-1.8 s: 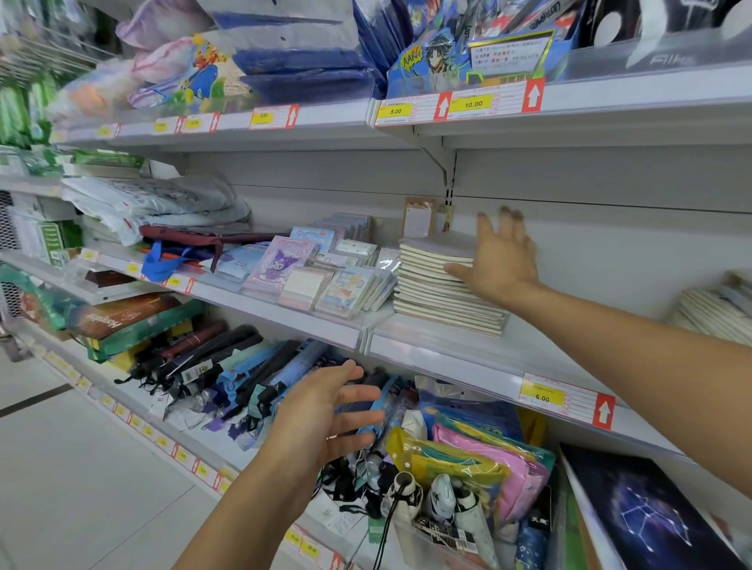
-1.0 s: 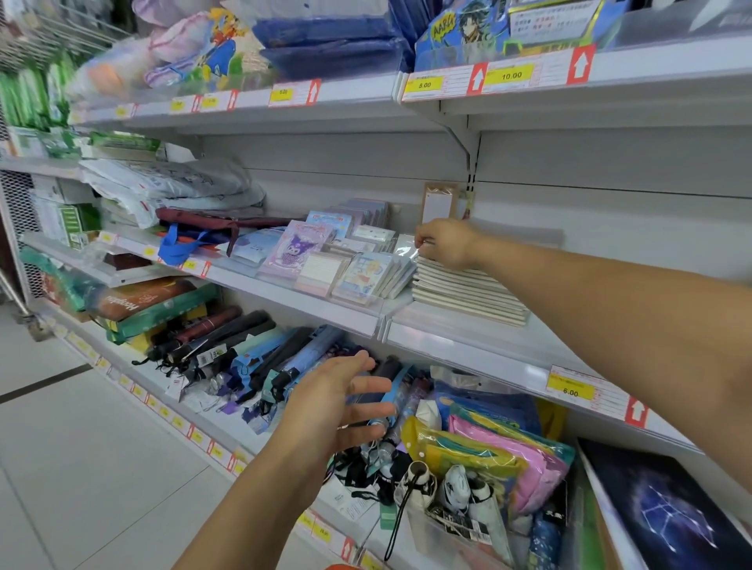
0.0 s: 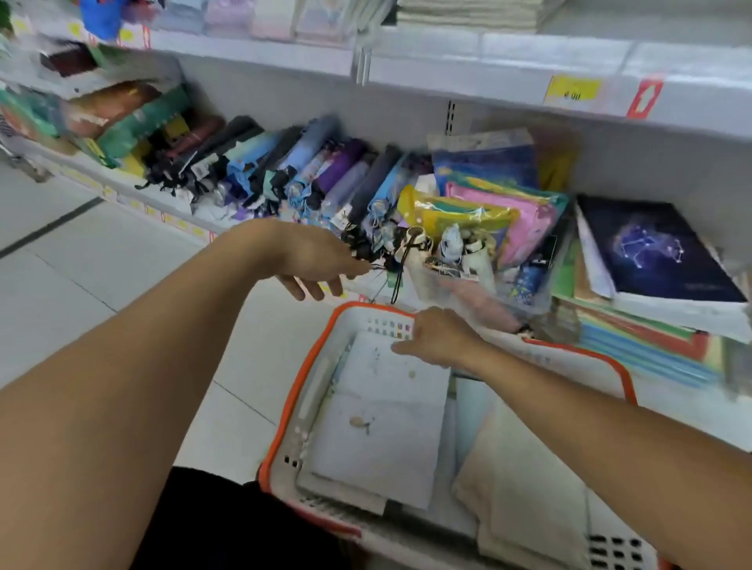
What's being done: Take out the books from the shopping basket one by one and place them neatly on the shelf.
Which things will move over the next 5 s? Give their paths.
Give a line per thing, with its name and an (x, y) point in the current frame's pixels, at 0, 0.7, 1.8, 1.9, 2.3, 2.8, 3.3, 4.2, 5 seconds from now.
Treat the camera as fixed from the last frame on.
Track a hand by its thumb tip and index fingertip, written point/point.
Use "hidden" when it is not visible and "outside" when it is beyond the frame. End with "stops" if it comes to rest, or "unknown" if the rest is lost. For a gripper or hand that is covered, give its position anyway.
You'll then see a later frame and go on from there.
white notebook with leaf design: (378, 417) (399, 299) outside outside outside hidden hidden hidden hidden
pastel notebook with blue and purple figures: hidden (359, 437) (359, 437) (359, 437) (359, 437) (359, 437) (369, 426) (383, 334) (334, 295)
blue notebook with three rabbits: hidden hidden hidden hidden hidden hidden hidden (374, 443) (372, 396)
left hand: (373, 261)/(356, 281) (372, 226)/(317, 203) outside/(336, 17) outside/(337, 27) (319, 38)/(347, 61) (434, 285)/(413, 303) (379, 328)/(354, 338) (392, 336)/(325, 310) (312, 269)/(319, 255)
right hand: (393, 344)/(430, 354) (423, 248)/(432, 245) outside outside outside (426, 411)/(449, 427) (378, 415)/(411, 372) (437, 290)/(440, 281) (412, 356)/(419, 350)

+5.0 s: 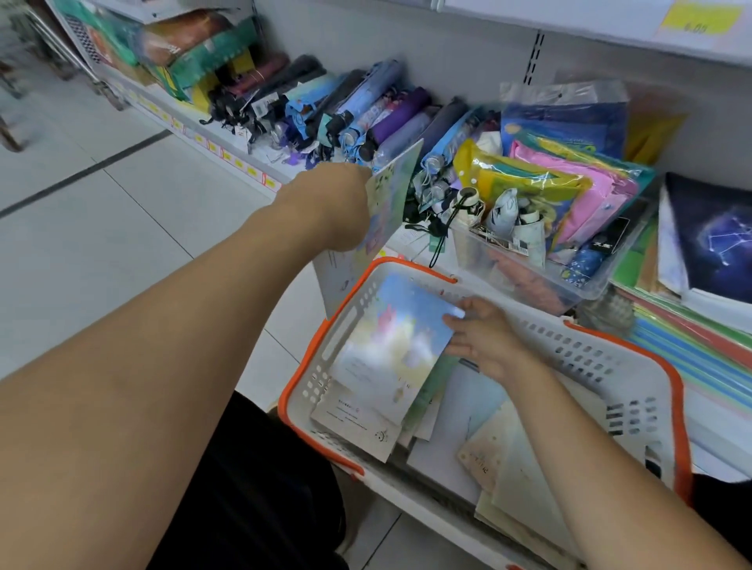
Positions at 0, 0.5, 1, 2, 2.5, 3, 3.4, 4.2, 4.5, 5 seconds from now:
blue notebook with three rabbits: (394, 347) (456, 199) hidden outside outside outside hidden hidden hidden hidden
pink and yellow cartoon notebook: (358, 421) (358, 421) (358, 421) (358, 421) (358, 421) (358, 421) (376, 388) (418, 367) (433, 345) (356, 231)
left hand: (353, 208)/(361, 194) (402, 156)/(425, 169) outside outside outside (481, 39)/(471, 86) (422, 280)/(379, 281) (411, 256)/(394, 259) (416, 266)/(397, 260) (378, 216)/(342, 205)
right hand: (442, 319)/(450, 315) (523, 183)/(534, 185) outside outside outside (483, 137)/(490, 158) (410, 361)/(437, 329) (462, 343)/(474, 339) (469, 315)/(475, 295) (420, 282)/(423, 306)

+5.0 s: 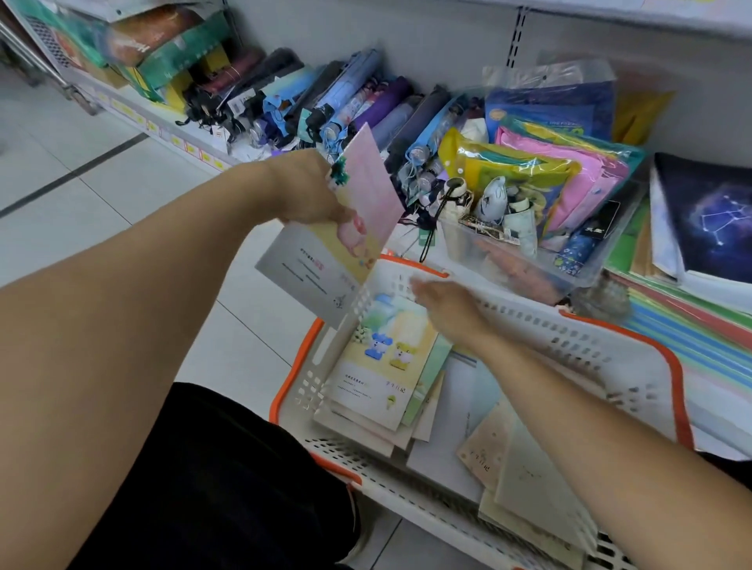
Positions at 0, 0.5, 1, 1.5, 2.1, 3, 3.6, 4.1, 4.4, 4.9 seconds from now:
pink and yellow cartoon notebook: (337, 229) (315, 240) (361, 51) hidden hidden hidden hidden hidden hidden hidden
notebook with blue and yellow bears: (384, 361) (381, 362) (348, 52) hidden hidden outside hidden hidden hidden hidden
green notebook with guitar-playing bear: (429, 376) (429, 376) (429, 376) (429, 376) hidden hidden (388, 360) (401, 250) (331, 215) (315, 222)
left hand: (361, 212)/(322, 202) (334, 218)/(303, 209) (380, 95)/(369, 140) outside outside outside (369, 211)/(355, 221) (406, 227)/(370, 217) (351, 202)/(335, 190) (347, 212)/(333, 204)
right hand: (410, 278)/(414, 303) (426, 337)/(430, 328) (475, 162)/(483, 154) outside outside outside (399, 360)/(457, 327) (479, 234)/(494, 230) (407, 312)/(425, 326) (435, 337)/(441, 334)

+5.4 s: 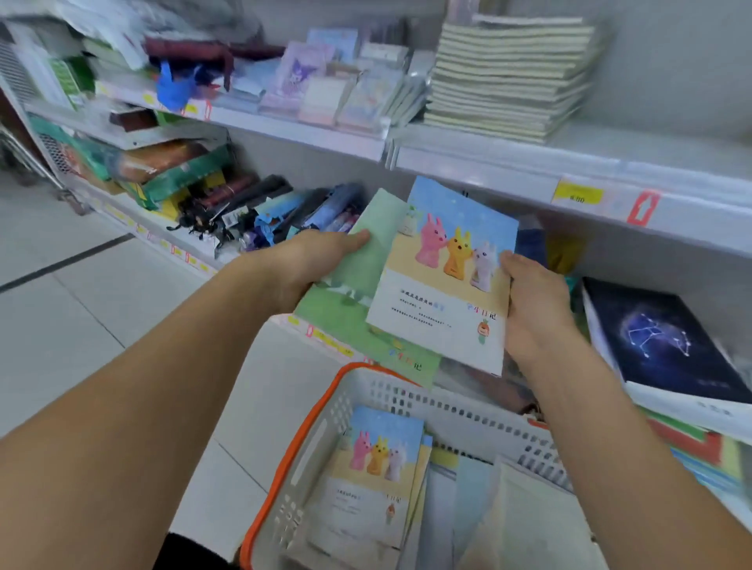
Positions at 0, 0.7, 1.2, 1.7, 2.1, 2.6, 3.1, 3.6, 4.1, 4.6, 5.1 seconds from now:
green notebook with guitar-playing bear: (356, 288) (411, 89) hidden hidden hidden hidden hidden hidden hidden hidden hidden
blue notebook with three rabbits: (447, 274) (497, 106) outside outside outside (509, 19) hidden hidden hidden hidden hidden
blue notebook with three rabbits: (374, 472) (374, 472) (374, 472) (374, 472) (374, 472) (374, 472) (373, 472) (397, 444) (345, 342) (325, 323) hidden
notebook with blue and yellow bears: hidden hidden hidden hidden hidden hidden (344, 541) (344, 541) (344, 541) (359, 465) (411, 255)
left hand: (368, 237)/(376, 256) (417, 141)/(427, 159) (385, 27)/(424, 49) (385, 75)/(432, 101) (372, 94)/(420, 127) (401, 239)/(378, 265) (369, 319)/(352, 328) (378, 323)/(352, 320) (352, 324)/(333, 312) (331, 308)/(320, 297) (410, 219)/(413, 228)
right hand: (496, 254)/(492, 254) (514, 126)/(499, 123) (583, 48)/(573, 35) outside/(559, 14) (518, 11)/(565, 7) (389, 362)/(404, 360) (385, 460)/(415, 429) (441, 409)/(435, 408) (381, 451)/(404, 443) (439, 401)/(448, 398) (474, 219)/(476, 215)

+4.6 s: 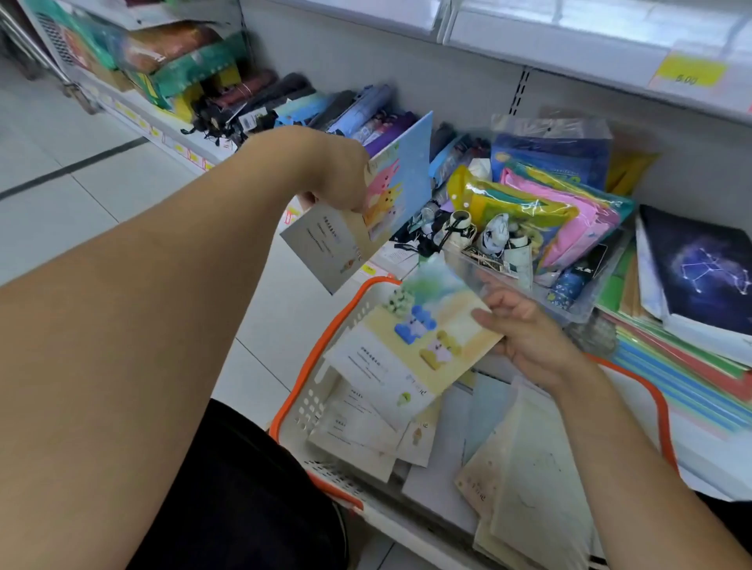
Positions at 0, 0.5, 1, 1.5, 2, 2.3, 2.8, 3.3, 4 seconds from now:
notebook with blue and yellow bears: (414, 341) outside hidden outside outside hidden hidden hidden hidden
green notebook with two pink mice: (362, 423) (362, 423) (362, 423) (362, 423) (362, 423) (362, 423) (385, 384) (433, 251) (364, 207)
blue notebook with three rabbits: (421, 437) (421, 437) (421, 437) (421, 437) (421, 437) (421, 437) (421, 437) (421, 437) (423, 382)
left hand: (366, 205)/(353, 193) (481, 78)/(477, 101) outside outside outside (432, 219)/(412, 225) (408, 223)/(390, 231) (440, 238)/(398, 227) (367, 183)/(353, 178)
right hand: (471, 315)/(481, 313) (552, 96)/(555, 90) outside outside outside (413, 294)/(425, 290) (400, 384)/(437, 348) (506, 230)/(504, 225) (451, 371)/(453, 371)

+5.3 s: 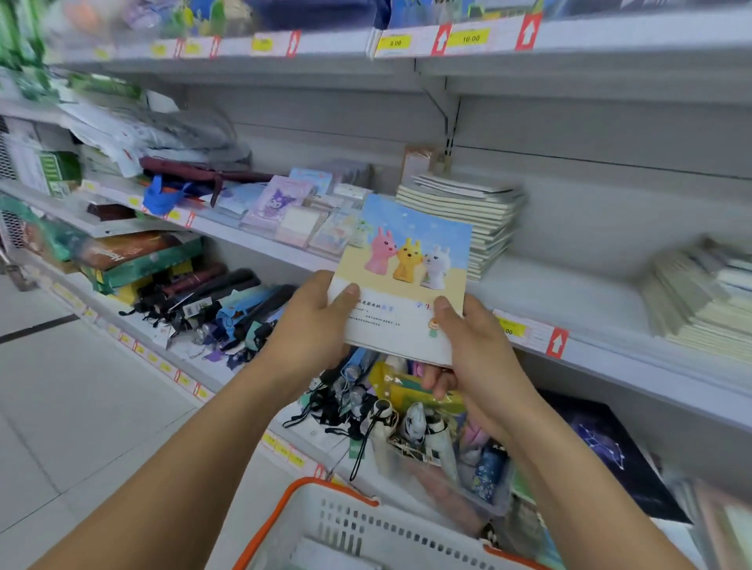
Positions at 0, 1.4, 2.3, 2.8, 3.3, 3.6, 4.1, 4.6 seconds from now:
pastel notebook with blue and purple figures: outside outside (349, 539) (364, 550) (377, 559) (397, 533) (452, 517) hidden
cream notebook with constellation drawings: outside outside outside outside outside outside (529, 543) (447, 383)
left hand: (349, 280)/(361, 288) (335, 416)/(316, 425) (351, 491)/(330, 473) unknown
right hand: (439, 300)/(424, 301) outside/(343, 555) (411, 438)/(401, 422) outside outside outside (452, 450)/(451, 433) (454, 349)/(473, 311)

